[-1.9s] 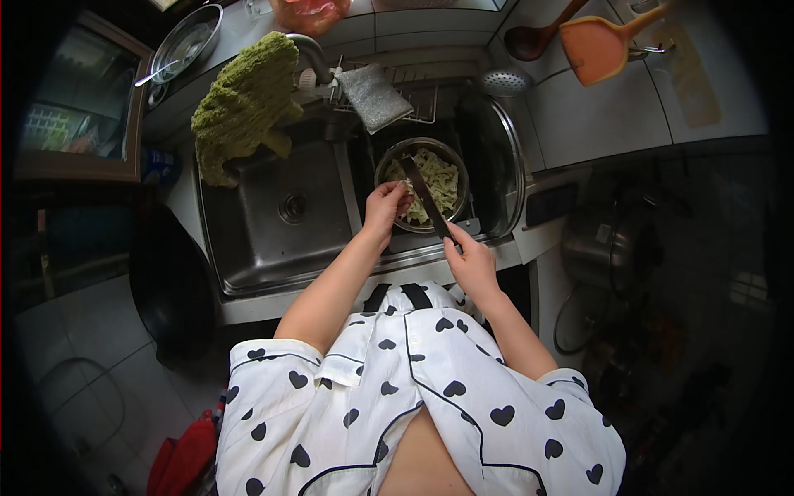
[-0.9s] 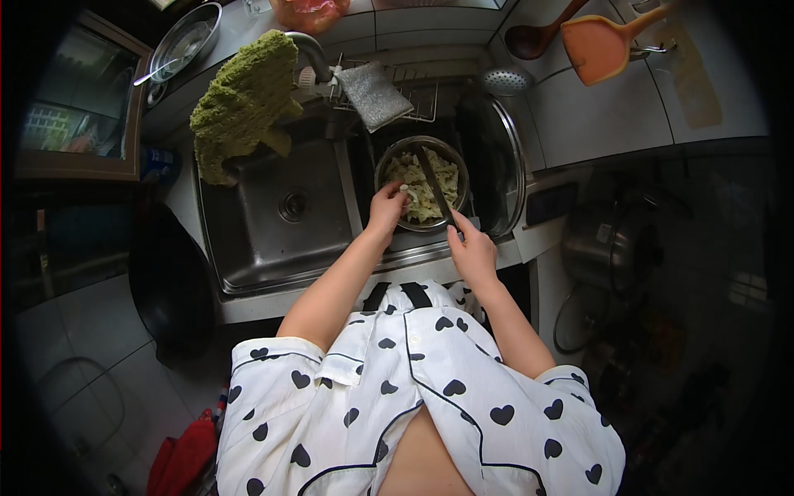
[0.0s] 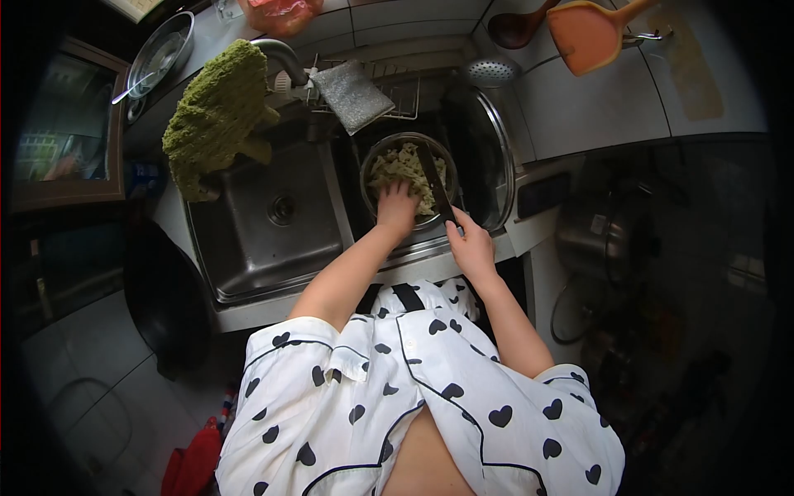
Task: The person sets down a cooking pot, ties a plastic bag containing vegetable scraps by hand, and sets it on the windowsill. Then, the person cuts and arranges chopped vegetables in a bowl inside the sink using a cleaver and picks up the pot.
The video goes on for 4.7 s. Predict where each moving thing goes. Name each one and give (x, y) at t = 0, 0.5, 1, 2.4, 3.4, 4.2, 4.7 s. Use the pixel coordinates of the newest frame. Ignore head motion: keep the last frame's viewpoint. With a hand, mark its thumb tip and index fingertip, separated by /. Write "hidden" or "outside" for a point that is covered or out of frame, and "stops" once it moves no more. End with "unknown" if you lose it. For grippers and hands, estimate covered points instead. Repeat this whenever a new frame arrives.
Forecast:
cleaver with wooden handle: (435, 186) (434, 187) (433, 183) (415, 194) (413, 192) (406, 196) (406, 199)
left hand: (408, 216)/(418, 203) (409, 212)/(413, 199) (396, 193)/(399, 179) (399, 181)/(397, 180) (393, 179)/(392, 174) (386, 186)/(389, 180) (387, 184)/(389, 180)
right hand: (450, 224)/(453, 209) (448, 225)/(453, 211) (447, 221)/(448, 206) (436, 236)/(437, 218) (434, 234)/(436, 216) (427, 238)/(426, 218) (426, 239)/(426, 219)

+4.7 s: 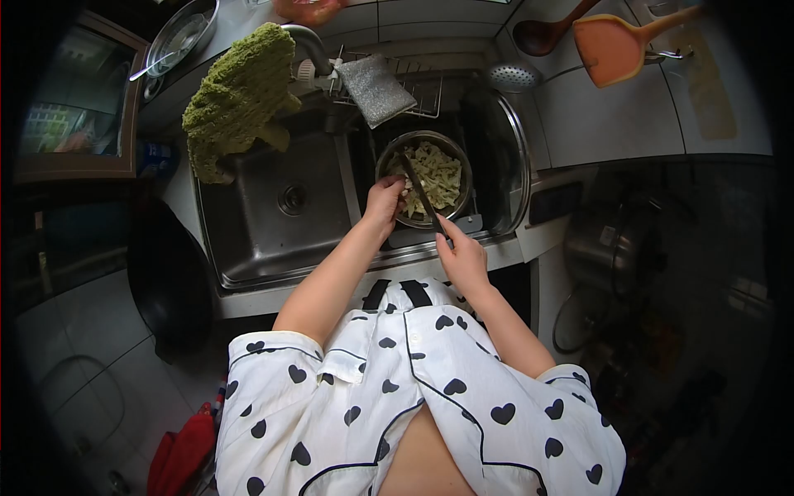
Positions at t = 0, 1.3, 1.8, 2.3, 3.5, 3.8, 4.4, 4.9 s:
cleaver with wooden handle: (422, 196) (444, 210) (433, 207) (436, 202) (431, 195) (427, 192) (426, 186) (421, 192)
left hand: (403, 180)/(405, 177) (411, 185)/(424, 185) (402, 170)/(411, 161) (432, 219)/(430, 197) (408, 208)/(411, 199) (394, 203)/(392, 192) (396, 193)/(394, 195) (392, 210)/(392, 218)
right hand: (439, 238)/(440, 218) (455, 244)/(444, 221) (456, 249)/(449, 223) (444, 238)/(441, 218) (426, 240)/(432, 212) (420, 240)/(428, 212) (423, 236)/(429, 209) (432, 248)/(432, 217)

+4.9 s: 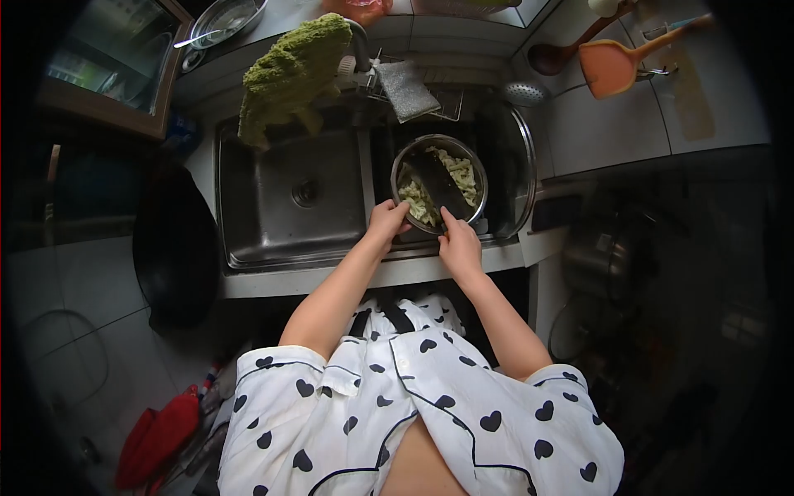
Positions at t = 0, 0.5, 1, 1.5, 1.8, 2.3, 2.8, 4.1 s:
cleaver with wooden handle: (438, 186) (344, 202) (305, 192) (322, 186) stops
steel bowl of chopped vegetables: (439, 184) (340, 200) (296, 192) (309, 189) stops
left hand: (408, 203)/(408, 210) (308, 230)/(313, 229) (279, 216)/(285, 216) (295, 210)/(297, 213) (297, 214)/(299, 217) (300, 216)/(302, 218) (262, 214)/(285, 204) (517, 390)/(529, 375)
right hand: (443, 239)/(446, 210) (349, 263)/(345, 234) (305, 234)/(301, 212) (325, 223)/(319, 204) (332, 222)/(326, 201) (335, 224)/(333, 203) (295, 198)/(292, 200) (537, 410)/(531, 376)

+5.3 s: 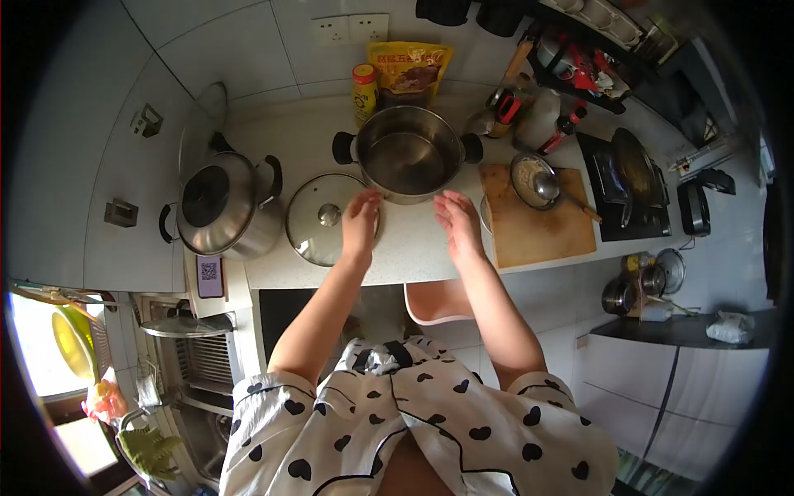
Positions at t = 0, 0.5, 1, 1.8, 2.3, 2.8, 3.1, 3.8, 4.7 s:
steel pot with black handles: (407, 153) (406, 151) (404, 156) (422, 184) (384, 271) (316, 414) (294, 468) (254, 464) (237, 458)
left hand: (372, 199)/(378, 191) (344, 150)/(335, 145) (342, 136)/(334, 140) (340, 172)/(338, 174) (284, 295)/(282, 290) (253, 459)/(251, 451) outside outside outside/(255, 495)
right hand: (449, 199)/(446, 193) (471, 149)/(483, 147) (472, 139)/(470, 152) (505, 150)/(499, 152) (474, 205)/(466, 210) (356, 356)/(354, 358) (284, 433)/(293, 435) (208, 440)/(208, 428) (190, 434)/(191, 421)

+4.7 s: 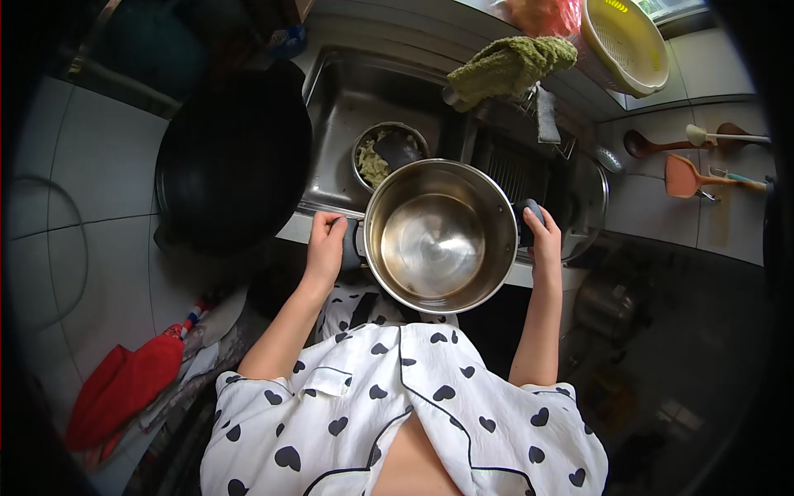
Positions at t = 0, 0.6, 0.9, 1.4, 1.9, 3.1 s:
steel pot with black handles: (440, 236) (431, 219) (428, 215) stops
right hand: (527, 211)/(526, 208) (518, 184)/(520, 185) (510, 177)/(514, 177) (504, 173)/(507, 173) stops

